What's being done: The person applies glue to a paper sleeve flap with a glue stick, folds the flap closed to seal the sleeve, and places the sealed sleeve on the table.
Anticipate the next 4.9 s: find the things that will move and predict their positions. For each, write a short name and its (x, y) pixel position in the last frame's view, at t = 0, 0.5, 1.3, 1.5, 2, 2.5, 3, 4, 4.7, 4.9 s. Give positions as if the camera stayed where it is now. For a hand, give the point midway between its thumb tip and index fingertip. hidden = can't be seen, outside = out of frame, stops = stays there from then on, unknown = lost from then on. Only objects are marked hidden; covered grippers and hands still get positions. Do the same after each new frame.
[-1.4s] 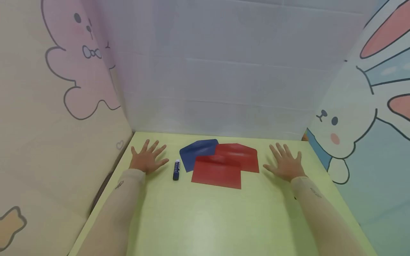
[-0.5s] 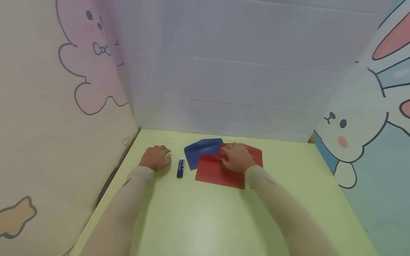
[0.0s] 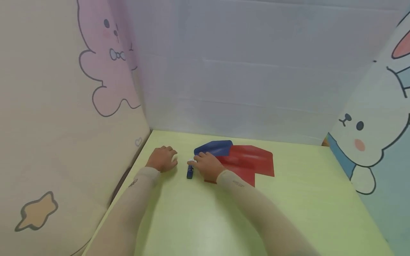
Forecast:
blue and white glue stick: (190, 169) (188, 168) (234, 167) (242, 172) (242, 173) (239, 179) (238, 178) (237, 179) (238, 175) (243, 175)
dark blue glue cap: (190, 176) (185, 172) (224, 165) (232, 170) (234, 170) (229, 175) (230, 175) (232, 176) (229, 174) (222, 173)
left hand: (175, 157) (172, 157) (179, 158) (180, 158) (198, 159) (229, 177) (228, 178) (230, 180) (229, 174) (220, 173)
right hand: (194, 168) (194, 167) (231, 169) (241, 176) (242, 177) (238, 181) (237, 182) (238, 185) (242, 180) (246, 182)

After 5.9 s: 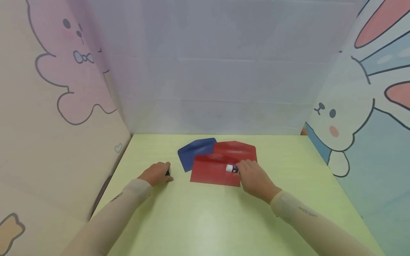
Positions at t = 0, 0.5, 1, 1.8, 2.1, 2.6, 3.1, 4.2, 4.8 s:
blue and white glue stick: (235, 169) (231, 166) (223, 165) (221, 164) (224, 163) (225, 156) (226, 156) (223, 154) (221, 153)
left hand: (169, 177) (190, 170) (220, 179) (219, 177) (224, 173) (223, 169) (225, 166) (222, 164) (220, 165)
right hand: (236, 175) (227, 166) (221, 164) (220, 165) (222, 162) (222, 156) (224, 155) (220, 153) (219, 153)

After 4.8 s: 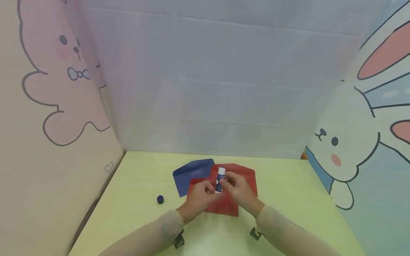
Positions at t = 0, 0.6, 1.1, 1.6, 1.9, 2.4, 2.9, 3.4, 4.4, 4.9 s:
blue and white glue stick: (220, 181) (220, 182) (221, 181) (219, 181) (220, 181) (220, 181) (228, 175) (227, 179) (211, 187) (213, 186)
left hand: (219, 194) (218, 196) (219, 193) (219, 195) (219, 194) (220, 195) (217, 197) (200, 203) stops
right hand: (218, 180) (217, 182) (218, 181) (217, 180) (218, 180) (218, 181) (222, 173) (222, 179) (208, 189) (211, 190)

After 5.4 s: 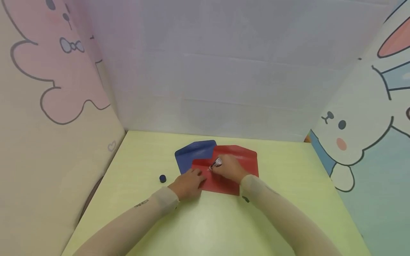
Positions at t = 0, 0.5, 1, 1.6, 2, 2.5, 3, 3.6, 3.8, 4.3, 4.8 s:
blue and white glue stick: (215, 165) (210, 164) (218, 164) (224, 162) (212, 162) (210, 163) (219, 164) (219, 162) (213, 163) (209, 164) (217, 166)
right hand: (212, 169) (209, 169) (214, 171) (220, 168) (210, 168) (208, 169) (215, 171) (214, 169) (209, 168) (206, 170) (212, 171)

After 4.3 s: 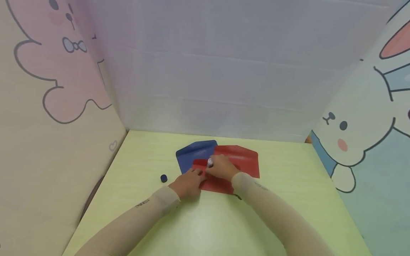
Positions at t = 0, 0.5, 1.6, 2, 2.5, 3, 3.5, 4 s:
blue and white glue stick: (210, 164) (218, 166) (227, 164) (239, 164) (253, 168) (255, 169) (252, 169) (250, 170)
left hand: (203, 184) (202, 185) (202, 184) (203, 185) (211, 176) (207, 186) (214, 175) (218, 181)
right hand: (206, 170) (213, 171) (221, 170) (233, 167) (248, 170) (251, 172) (248, 172) (246, 173)

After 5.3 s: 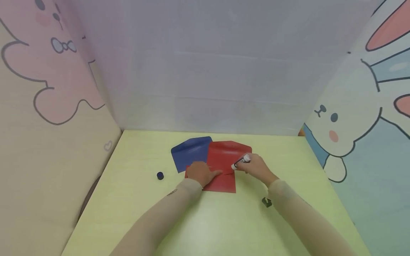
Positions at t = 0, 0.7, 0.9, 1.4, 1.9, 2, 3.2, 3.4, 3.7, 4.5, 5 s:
blue and white glue stick: (242, 161) (242, 162) (242, 162) (243, 162) (242, 163) (242, 163) (242, 164) (242, 163) (244, 163) (243, 160) (233, 147)
red paper envelope: (213, 181) (211, 179) (211, 179) (212, 180) (211, 178) (211, 179) (211, 179) (210, 179) (210, 182) (210, 197) (210, 197)
left hand: (213, 176) (201, 171) (202, 172) (214, 175) (204, 171) (202, 170) (202, 171) (202, 171) (203, 174) (212, 176) (218, 165)
right hand: (237, 165) (238, 166) (238, 165) (239, 165) (238, 166) (238, 167) (238, 167) (238, 166) (239, 166) (238, 163) (229, 150)

